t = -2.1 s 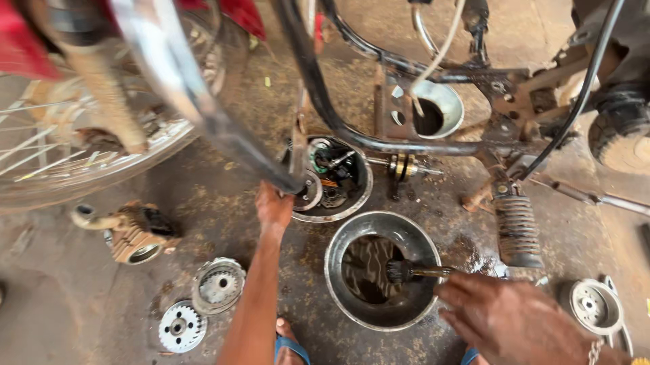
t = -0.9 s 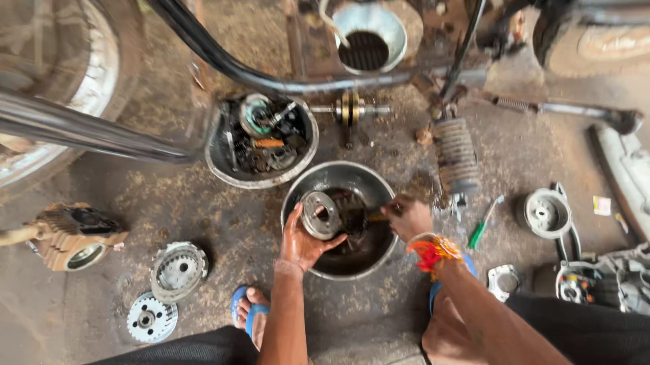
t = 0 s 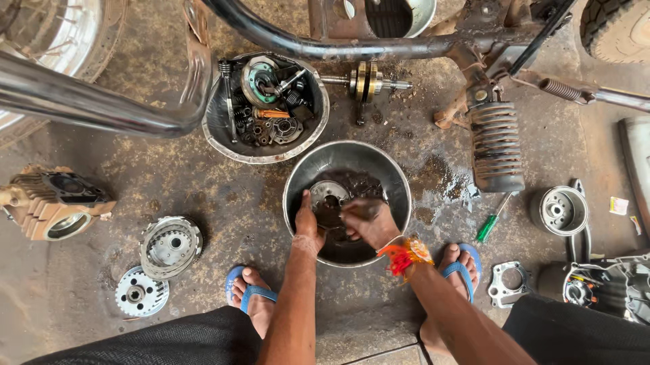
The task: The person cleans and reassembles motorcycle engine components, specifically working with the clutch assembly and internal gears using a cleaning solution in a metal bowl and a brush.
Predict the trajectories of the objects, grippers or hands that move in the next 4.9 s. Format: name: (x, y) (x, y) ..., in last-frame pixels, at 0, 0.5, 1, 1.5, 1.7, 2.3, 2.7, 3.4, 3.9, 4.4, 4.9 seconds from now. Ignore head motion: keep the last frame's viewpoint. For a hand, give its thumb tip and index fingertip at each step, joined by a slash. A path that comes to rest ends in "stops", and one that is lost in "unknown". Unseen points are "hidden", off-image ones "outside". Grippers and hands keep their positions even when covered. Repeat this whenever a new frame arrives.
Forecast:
round metal clutch hub: (328, 200) (329, 202) (330, 211) (333, 208) (334, 213) (333, 208) (332, 204) (335, 215) (337, 215) (331, 208) (336, 205)
black-bristled cleaning brush: (353, 212) (366, 199) (373, 206) (345, 193) (335, 190) (344, 183) (355, 185) (360, 189) (353, 194) (374, 192) (353, 210)
left hand: (304, 193)/(320, 194) (305, 193)/(323, 191) (310, 191)/(322, 197) (336, 215)/(331, 202) (337, 215)/(326, 200) (333, 214)/(320, 193) (332, 215)/(318, 193) (331, 207)/(317, 192) (333, 210)/(320, 194) (320, 198)/(320, 191) (312, 194)/(316, 189)
right hand: (357, 204)/(355, 199) (353, 207)/(354, 203) (363, 207)/(366, 199) (338, 196)/(337, 192) (332, 189)/(334, 185) (338, 189)/(339, 185) (344, 188)/(345, 185) (351, 199)/(351, 192) (350, 192)/(354, 186) (363, 193)/(366, 191) (347, 212)/(349, 209)

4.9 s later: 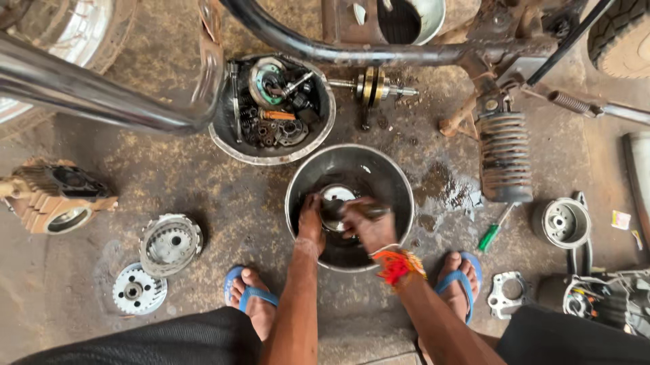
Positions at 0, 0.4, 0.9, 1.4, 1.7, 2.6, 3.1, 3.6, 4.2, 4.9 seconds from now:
black-bristled cleaning brush: (355, 212) (353, 212) (372, 198) (359, 183) (358, 187) (394, 201) (370, 221) (346, 211) (358, 221) (359, 216)
left hand: (314, 195)/(318, 189) (312, 198)/(317, 190) (314, 198)/(318, 190) (318, 206)/(318, 200) (316, 204)/(315, 196) (351, 225)/(335, 194) (312, 194)/(324, 191) (318, 205)/(327, 202) (312, 202)/(325, 199) (312, 204)/(324, 195)
right hand: (350, 214)/(351, 211) (349, 214)/(350, 209) (363, 201)/(363, 198) (350, 184)/(353, 182) (349, 185)/(351, 183) (385, 199)/(387, 196) (365, 226)/(372, 219) (331, 219)/(338, 213) (352, 219)/(352, 219) (356, 217)/(358, 216)

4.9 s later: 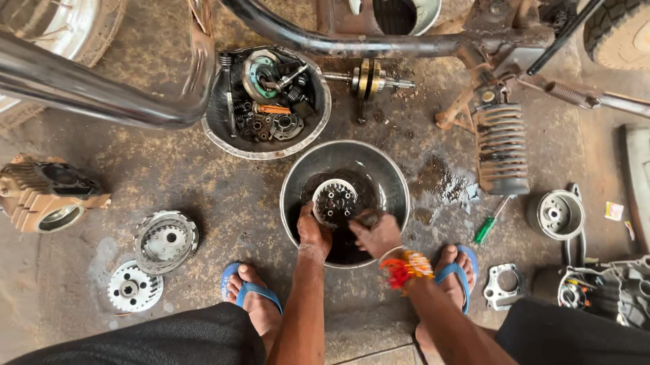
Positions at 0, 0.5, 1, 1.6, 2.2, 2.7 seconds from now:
round metal clutch hub: (335, 203) (343, 214) (343, 206) (341, 203) (342, 200) (338, 207)
black-bristled cleaning brush: (360, 218) (367, 206) (353, 218) (372, 209) (375, 214) (368, 217)
right hand: (357, 219)/(359, 218) (351, 209)/(350, 214) (343, 220)/(348, 224) (366, 208)/(365, 210) (362, 213)/(362, 212) (358, 228)/(366, 224)

